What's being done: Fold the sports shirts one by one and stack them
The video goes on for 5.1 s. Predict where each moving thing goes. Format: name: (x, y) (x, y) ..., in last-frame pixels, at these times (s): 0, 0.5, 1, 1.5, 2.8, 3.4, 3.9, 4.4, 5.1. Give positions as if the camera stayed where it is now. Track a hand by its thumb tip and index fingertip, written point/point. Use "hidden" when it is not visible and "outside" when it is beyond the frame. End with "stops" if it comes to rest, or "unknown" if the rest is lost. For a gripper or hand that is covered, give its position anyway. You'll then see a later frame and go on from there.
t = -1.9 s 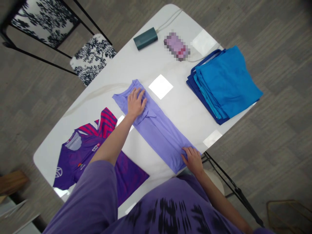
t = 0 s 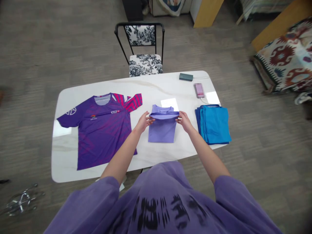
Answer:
lavender sports shirt: (163, 125) (163, 123) (166, 128) (215, 161) (217, 124) stops
purple jersey with pink striped sleeve: (104, 130) (104, 130) (104, 130) (104, 130) (104, 130) (107, 130) (130, 130) (154, 129) (157, 131)
left hand: (149, 112)/(151, 115) (157, 112)/(154, 111) (160, 124)/(157, 122) (214, 161)/(207, 153) (137, 159)/(136, 158) (134, 161)/(131, 150) (155, 161)/(159, 154) unknown
right hand: (179, 113)/(178, 113) (172, 114)/(174, 113) (179, 127)/(182, 126) (249, 165)/(246, 160) (192, 133)/(188, 129) (130, 112)/(132, 106) (158, 116)/(159, 111) (183, 117)/(183, 110) (164, 152)/(166, 151)

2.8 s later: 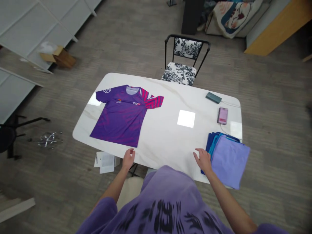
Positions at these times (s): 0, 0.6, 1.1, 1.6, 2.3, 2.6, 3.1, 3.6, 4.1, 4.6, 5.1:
purple jersey with pink striped sleeve: (122, 116) (123, 116) (140, 124) (162, 132) (163, 136) (166, 136) (167, 135) (166, 134) (166, 134) (164, 133) (163, 131)
left hand: (135, 152)/(134, 150) (132, 152)/(134, 141) (149, 163)/(155, 157) unknown
right hand: (195, 154)/(193, 149) (148, 109)/(151, 105) (169, 123)/(172, 118) (193, 134)/(196, 128) (160, 158)/(162, 158) (154, 156)/(158, 154) (137, 152)/(143, 150) (134, 158)/(140, 157) (133, 152)/(136, 151) (125, 152)/(129, 152) (128, 154)/(128, 154)

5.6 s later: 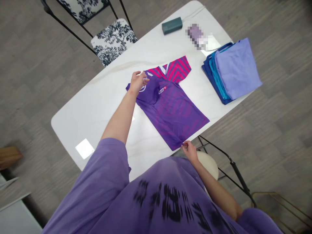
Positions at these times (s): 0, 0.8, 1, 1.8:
purple jersey with pink striped sleeve: (170, 109) (162, 107) (161, 105) (158, 104)
left hand: (142, 74)/(141, 74) (148, 117)/(138, 112) stops
right hand: (182, 146)/(183, 145) (153, 82)/(155, 80) (152, 80)/(153, 78) (131, 91)/(132, 87)

